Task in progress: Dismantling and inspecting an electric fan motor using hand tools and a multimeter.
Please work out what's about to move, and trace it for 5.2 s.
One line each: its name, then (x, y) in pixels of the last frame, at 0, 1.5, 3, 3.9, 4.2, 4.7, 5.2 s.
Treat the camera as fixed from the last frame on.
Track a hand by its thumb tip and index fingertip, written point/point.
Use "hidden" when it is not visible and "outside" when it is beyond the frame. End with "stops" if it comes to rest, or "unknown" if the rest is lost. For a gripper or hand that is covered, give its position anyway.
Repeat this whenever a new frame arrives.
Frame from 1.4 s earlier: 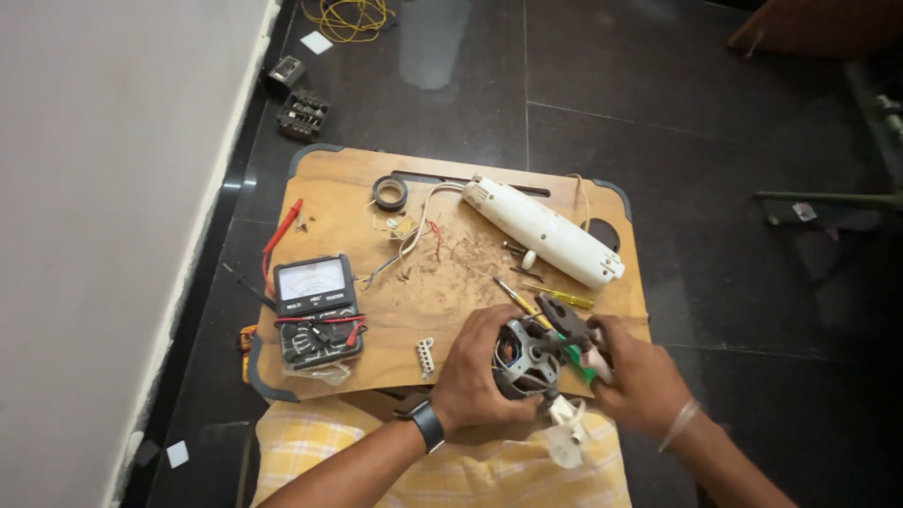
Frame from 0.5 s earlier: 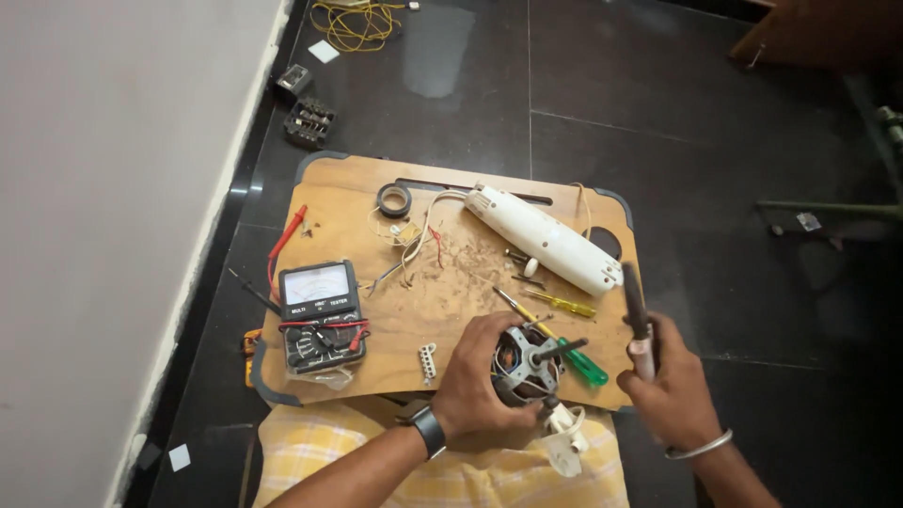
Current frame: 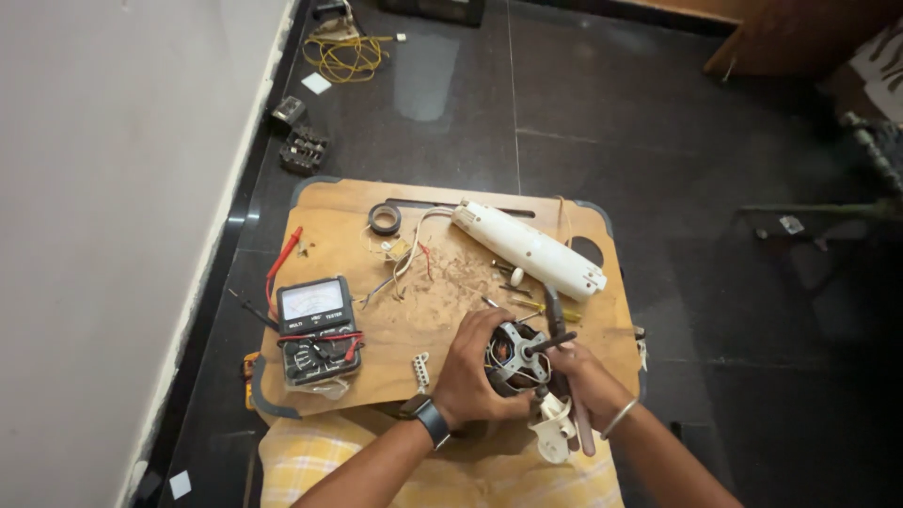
metal fan motor: (518, 356) (497, 328) (497, 324) stops
pliers with pale handles: (562, 346) (546, 315) (543, 318) (588, 287) (551, 317) (542, 312) (553, 333)
left hand: (531, 390)/(509, 317) (515, 368)/(489, 292) (515, 365)/(490, 286) stops
right hand: (552, 348)/(542, 349) (558, 332)/(564, 287) (565, 324)/(568, 282) (589, 297)/(603, 257) (563, 335)/(575, 301) (547, 321)/(556, 298) (563, 317)/(566, 317)

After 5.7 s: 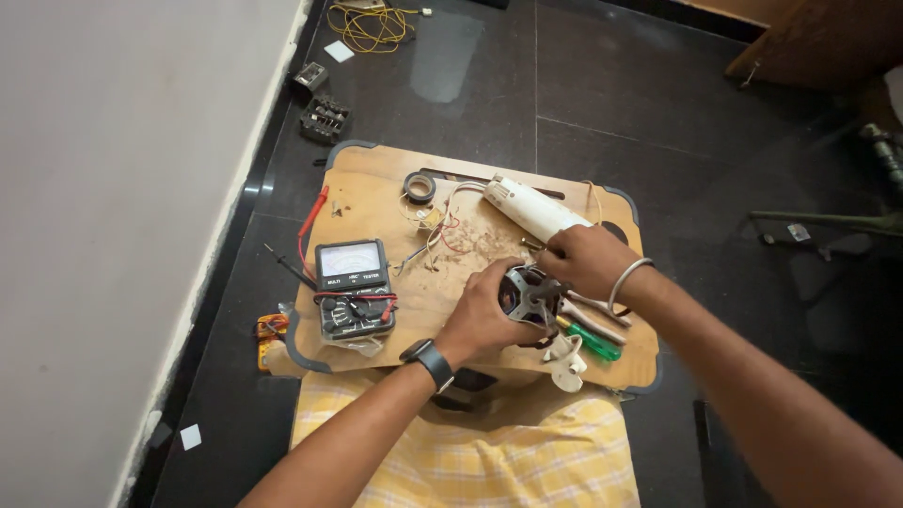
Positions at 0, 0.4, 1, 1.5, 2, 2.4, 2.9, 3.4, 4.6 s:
right hand: (539, 257)/(553, 264) (555, 268)/(545, 252) (538, 268)/(556, 264) stops

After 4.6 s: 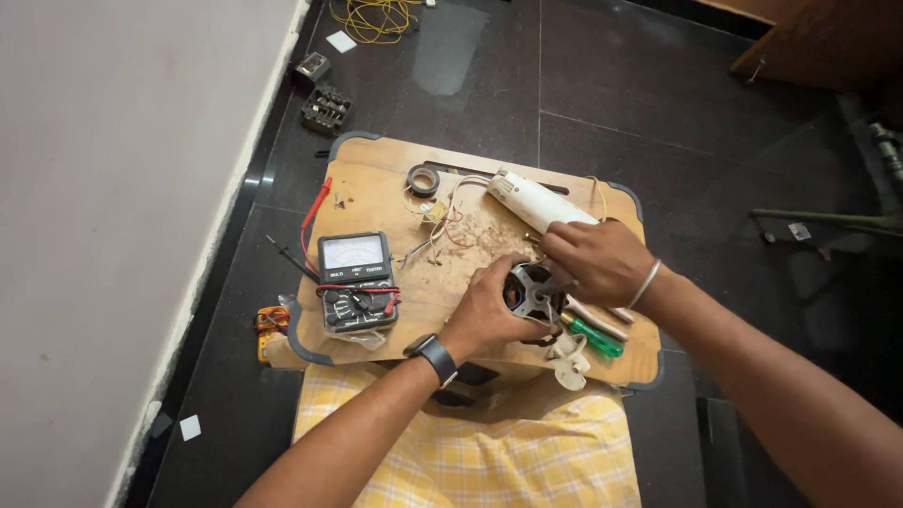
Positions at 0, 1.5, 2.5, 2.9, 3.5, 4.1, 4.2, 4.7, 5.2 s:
metal fan motor: (533, 295) (537, 296) (518, 306) (498, 282) (494, 259) (494, 257) (494, 256) (496, 255) (497, 267)
left hand: (550, 333)/(524, 259) (551, 331)/(516, 261) (486, 268)/(505, 280) (475, 246)/(487, 245) (482, 234)/(475, 224) (478, 236)/(469, 223) (478, 236)/(469, 222) (481, 236)/(473, 224) (486, 234)/(476, 230)
right hand: (543, 263)/(555, 254) (548, 271)/(535, 255) (536, 270)/(526, 270) (536, 304)/(543, 299) (544, 303)/(552, 298) (544, 320)/(553, 310) (547, 318)/(558, 312) (563, 310)/(548, 326) (550, 308)/(542, 322)

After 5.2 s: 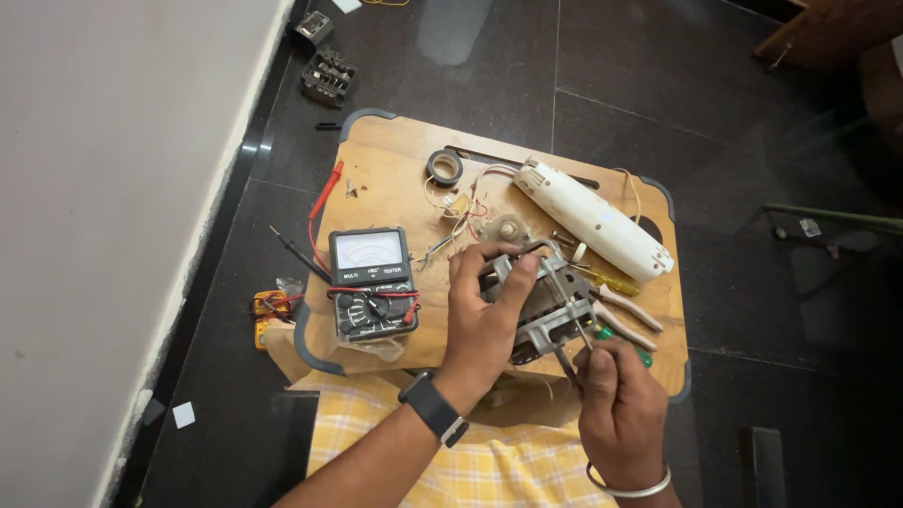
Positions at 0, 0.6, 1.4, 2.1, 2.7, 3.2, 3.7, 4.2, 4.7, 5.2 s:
metal fan motor: (539, 301) (543, 312) (528, 318) (529, 310) (551, 303) (535, 293) (546, 289) (546, 285) stops
long thin bolt: (581, 333) (577, 341) (575, 342) (574, 342) (589, 366) (593, 340) (597, 315) (600, 307) stops
left hand: (530, 264)/(514, 254) (541, 275)/(524, 266) (516, 274)/(518, 278) (504, 270)/(511, 267) (532, 275)/(517, 250) (539, 280)/(483, 235) (581, 331)/(517, 241) (586, 326)/(521, 237) stops
right hand: (597, 351)/(584, 362) (592, 355)/(571, 367) (578, 340)/(579, 344) (575, 362)/(580, 355) (585, 380)/(579, 375) (590, 327)/(573, 338) (594, 333)/(609, 318) (607, 332)/(605, 325) (614, 327)/(606, 321) (626, 313)/(602, 321)

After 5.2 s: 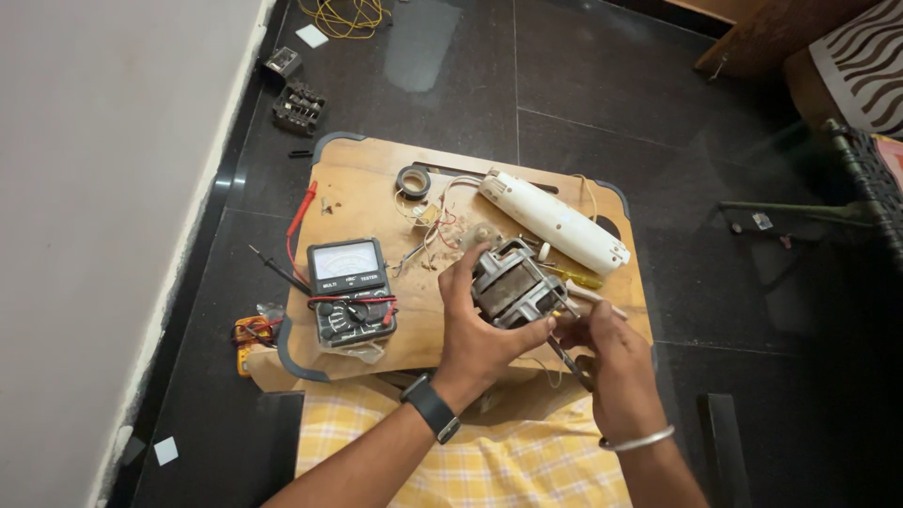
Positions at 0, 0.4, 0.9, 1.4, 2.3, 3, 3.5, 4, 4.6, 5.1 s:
right hand: (589, 312)/(568, 321) (586, 306)/(564, 308) (569, 307)/(563, 306) (580, 301)/(563, 308) (568, 316)/(574, 305) (574, 307)/(566, 306) (568, 320)/(580, 315) (586, 305)/(571, 308) (568, 312)/(570, 305) (588, 303)/(564, 317)

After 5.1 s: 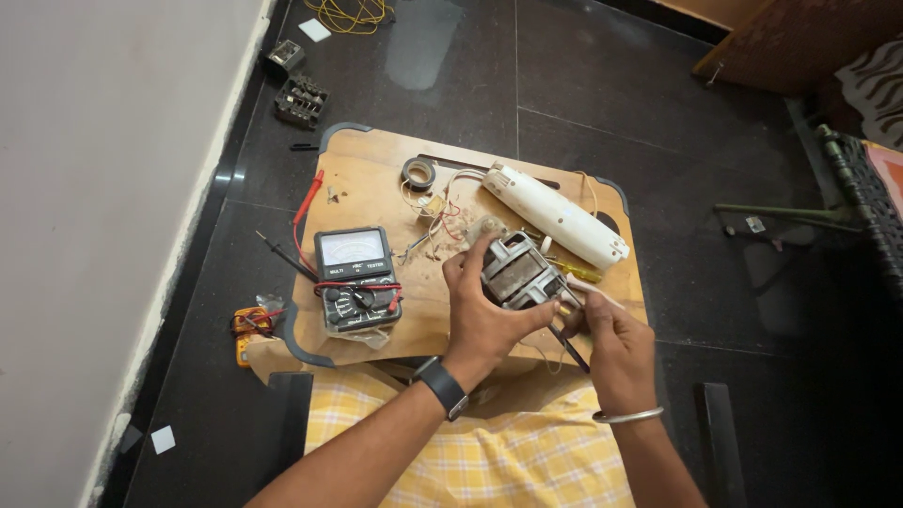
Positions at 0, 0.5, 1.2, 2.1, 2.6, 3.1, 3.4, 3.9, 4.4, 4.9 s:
metal fan motor: (519, 274) (523, 276) (517, 271) (510, 268) (515, 267) (548, 283) (541, 284) (537, 280) (541, 283) (528, 265)
long thin bolt: (571, 295) (570, 294) (569, 288) (562, 284) (589, 285) (596, 251) (585, 264) (568, 267) hidden hidden
left hand: (553, 308)/(492, 233) (556, 310)/(490, 234) (551, 302)/(482, 231) (548, 297)/(480, 226) (545, 295)/(484, 223) (549, 340)/(566, 247) (538, 341)/(570, 265) (531, 335)/(566, 258) (542, 341)/(565, 255) (524, 318)/(553, 236)
right hand: (594, 300)/(570, 313) (578, 300)/(570, 298) (589, 294)/(565, 305) (573, 297)/(572, 288) (619, 290)/(621, 283) (621, 237)/(617, 225) (607, 250)/(603, 241) (579, 274)/(571, 264) (578, 275)/(569, 266) (586, 300)/(580, 293)

